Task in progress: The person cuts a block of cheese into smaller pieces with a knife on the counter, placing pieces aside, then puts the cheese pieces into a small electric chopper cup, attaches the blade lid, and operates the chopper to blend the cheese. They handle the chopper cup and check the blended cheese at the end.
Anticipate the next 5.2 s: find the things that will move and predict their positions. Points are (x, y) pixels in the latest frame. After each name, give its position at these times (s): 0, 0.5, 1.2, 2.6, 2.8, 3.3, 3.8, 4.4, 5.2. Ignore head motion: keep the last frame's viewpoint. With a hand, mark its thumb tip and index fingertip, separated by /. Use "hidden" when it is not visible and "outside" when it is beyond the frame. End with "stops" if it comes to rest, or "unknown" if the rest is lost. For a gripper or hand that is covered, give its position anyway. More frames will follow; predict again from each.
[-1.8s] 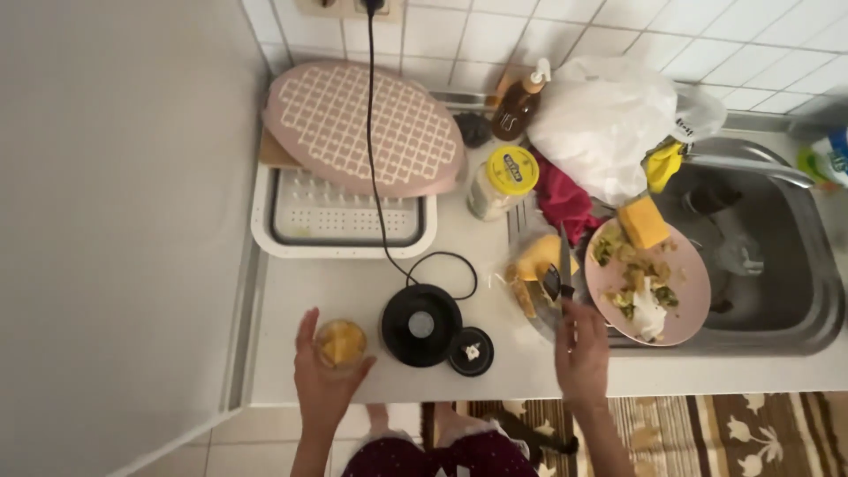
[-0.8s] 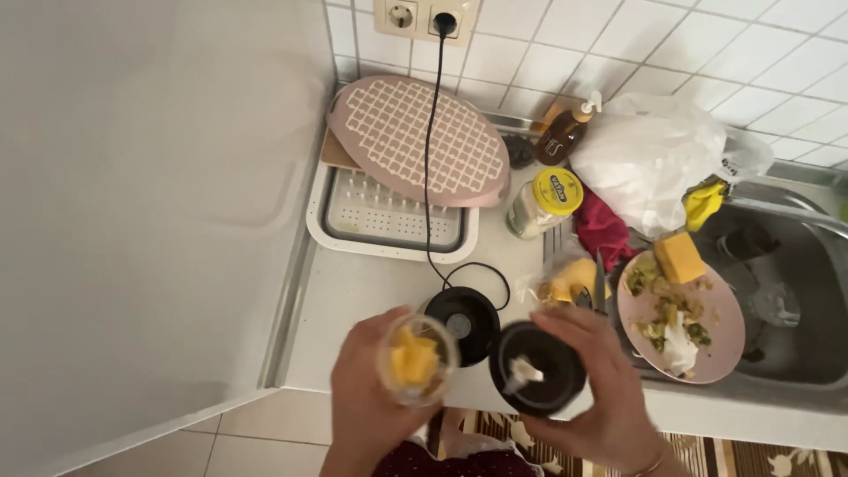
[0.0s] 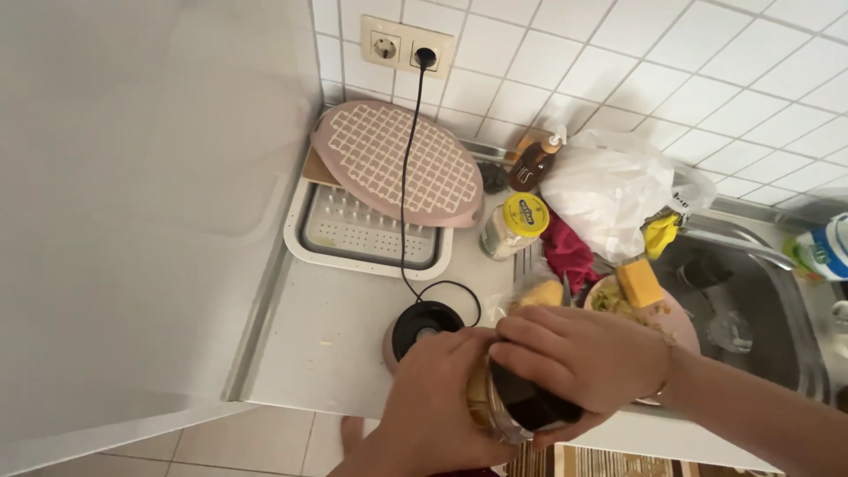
clear chopper cup with cheese: (482, 397) (513, 388) (516, 357) (514, 353) (492, 358) (425, 371) (416, 402) (431, 401) (422, 362)
black blade lid: (533, 395) (565, 401) (569, 356) (549, 347) (528, 367) (462, 378) (455, 428) (461, 420) (451, 375)
left hand: (512, 443)/(503, 344) (548, 447)/(536, 365) (544, 405)/(527, 330) (503, 383)/(512, 318) (496, 392)/(496, 329) (426, 379)/(436, 319) (428, 457)/(444, 371) (449, 444)/(450, 357) (433, 382)/(435, 319)
right hand: (536, 442)/(495, 347) (569, 458)/(544, 371) (573, 422)/(559, 334) (559, 396)/(543, 283) (521, 408)/(523, 314) (464, 420)/(505, 323) outside/(459, 350) (442, 442)/(490, 339) (481, 392)/(501, 333)

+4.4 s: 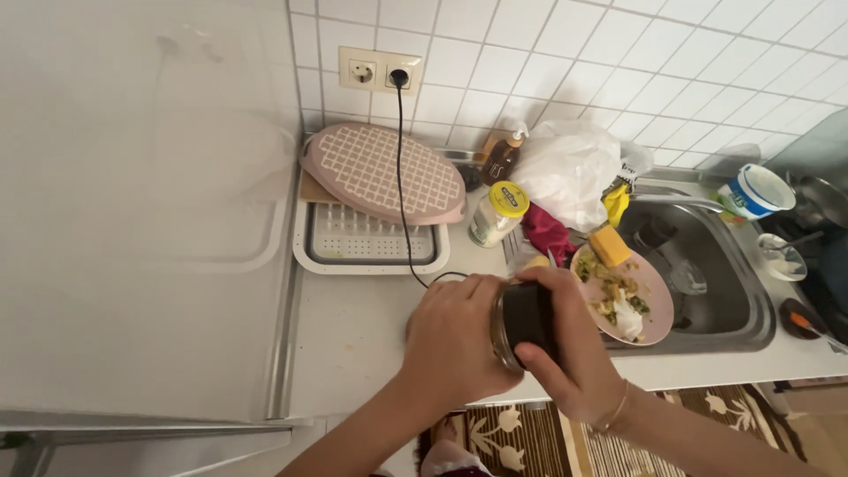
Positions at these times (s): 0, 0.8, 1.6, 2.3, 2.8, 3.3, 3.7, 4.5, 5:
clear chopper cup with cheese: (496, 326) (479, 300) (479, 267) (490, 273) (470, 271) (492, 294) (481, 289) (460, 289) (457, 285)
black blade lid: (529, 323) (510, 301) (517, 294) (532, 310) (468, 317) (466, 322) (466, 326) (441, 311) (436, 305)
left hand: (515, 359)/(504, 287) (489, 318)/(483, 264) (486, 273)/(496, 243) (477, 315)/(453, 184) (498, 297)/(460, 217) (517, 324)/(508, 268) (499, 322)/(504, 265) (414, 279)/(414, 254) (419, 280)/(415, 254)
right hand: (516, 349)/(528, 271) (527, 319)/(525, 280) (518, 311)/(517, 251) (516, 322)/(537, 277) (559, 329)/(547, 290) (623, 373)/(604, 349) (618, 361)/(600, 337) (437, 300)/(457, 251) (443, 278)/(466, 248)

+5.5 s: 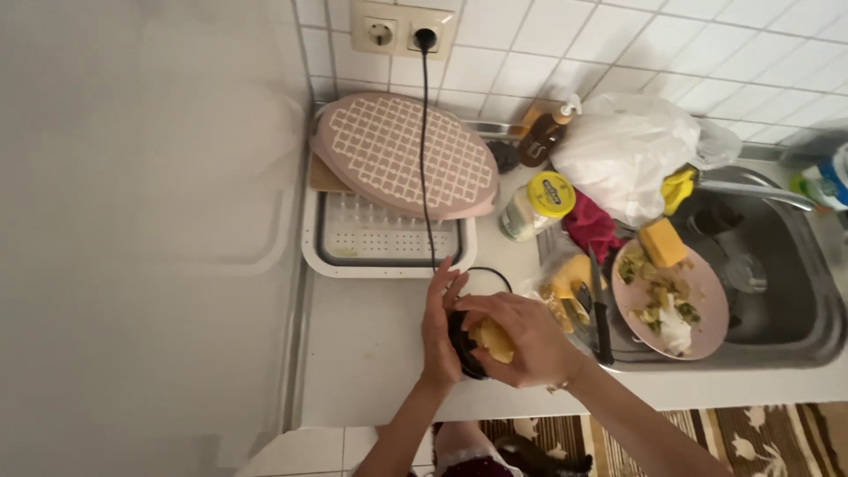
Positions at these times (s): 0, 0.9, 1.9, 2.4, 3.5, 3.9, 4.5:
clear chopper cup with cheese: (493, 338) (508, 359) (553, 363) stops
black blade lid: (468, 344) (472, 353) (500, 356) stops
left hand: (439, 312)/(445, 264) (456, 292)/(470, 261) (525, 270)/(543, 289) (528, 280)/(545, 293) (522, 290)/(533, 287) (521, 289)/(533, 286) (562, 267)/(569, 234)
right hand: (478, 353)/(460, 304) (471, 345)/(499, 296) (443, 437)/(465, 428) (434, 438)/(461, 416) (419, 436)/(453, 404) (418, 435)/(453, 403) (485, 433)/(508, 410)

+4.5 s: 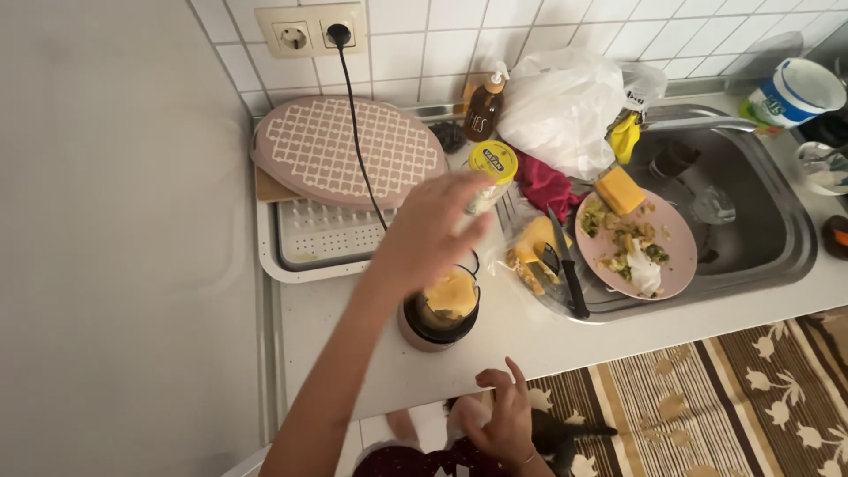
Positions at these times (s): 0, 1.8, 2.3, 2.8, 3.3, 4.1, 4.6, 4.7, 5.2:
clear chopper cup with cheese: (449, 294) (449, 294) (449, 294) (449, 294) (449, 294) (449, 294) (449, 294) (449, 294) (467, 285)
pink and black chopper motor base: (435, 327) (435, 327) (435, 327) (435, 327) (435, 327) (435, 327) (435, 327) (435, 327) (455, 332)
left hand: (489, 220)/(494, 189) (449, 284)/(442, 227) (516, 245)/(506, 196) (508, 244)/(495, 222) (488, 264)/(495, 248) (501, 246)/(483, 237) (501, 242)/(483, 237) (501, 241)/(483, 231) (493, 323)/(483, 245)

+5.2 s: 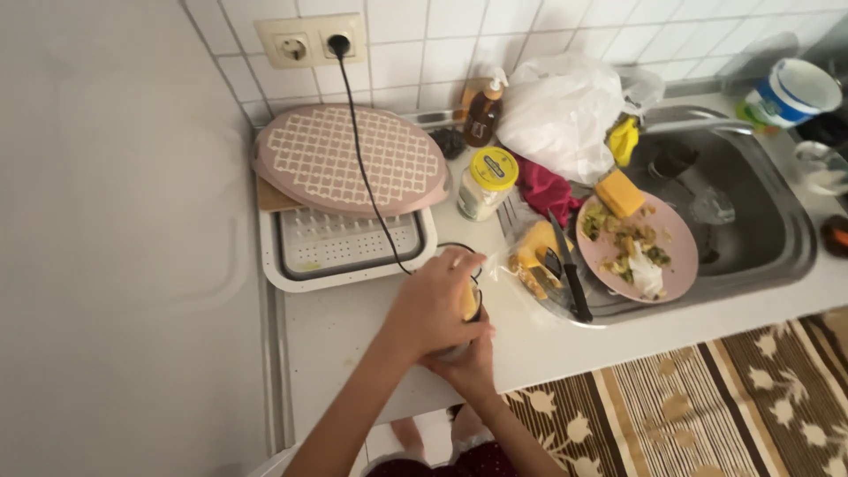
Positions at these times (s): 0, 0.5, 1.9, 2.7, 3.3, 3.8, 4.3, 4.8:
clear chopper cup with cheese: (461, 302) (451, 355) (459, 313) stops
pink and black chopper motor base: (452, 344) (469, 297) (450, 348) (442, 336) stops
left hand: (489, 337)/(477, 258) (485, 368)/(481, 322) (495, 247)/(474, 217) (494, 248)/(476, 246) stops
right hand: (418, 361)/(462, 303) (447, 343)/(501, 291) (427, 360)/(461, 297) (469, 343)/(473, 290) stops

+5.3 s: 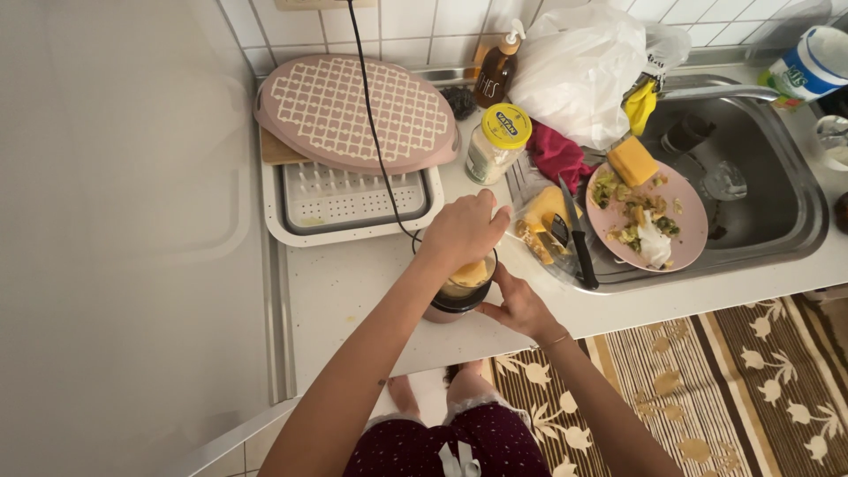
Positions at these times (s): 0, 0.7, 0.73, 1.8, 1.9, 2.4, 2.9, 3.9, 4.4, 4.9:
clear chopper cup with cheese: (470, 272) (470, 272) (470, 272) (503, 242) (525, 240) (513, 301) (472, 281) (452, 261) (480, 271) (485, 261)
black blade lid: (461, 293) (461, 293) (461, 293) (458, 264) (485, 260) (448, 317) (405, 284) (454, 197) (489, 231) (533, 231)
left hand: (505, 209)/(486, 208) (431, 282)/(423, 207) (438, 293)/(422, 215) (487, 318)/(413, 244) (490, 316)/(416, 238) (477, 338)/(454, 255) (431, 347)/(420, 288) (499, 236)/(468, 209) (486, 224)/(473, 158) (407, 235)/(419, 197)
right hand: (475, 308)/(485, 257) (470, 316)/(524, 222) (462, 317)/(516, 220) (517, 236)/(512, 199) (552, 225)/(524, 206) (563, 299)/(505, 256) (498, 291)/(514, 231) (466, 239)/(427, 251) (488, 241)/(457, 253) (477, 256)/(464, 251)

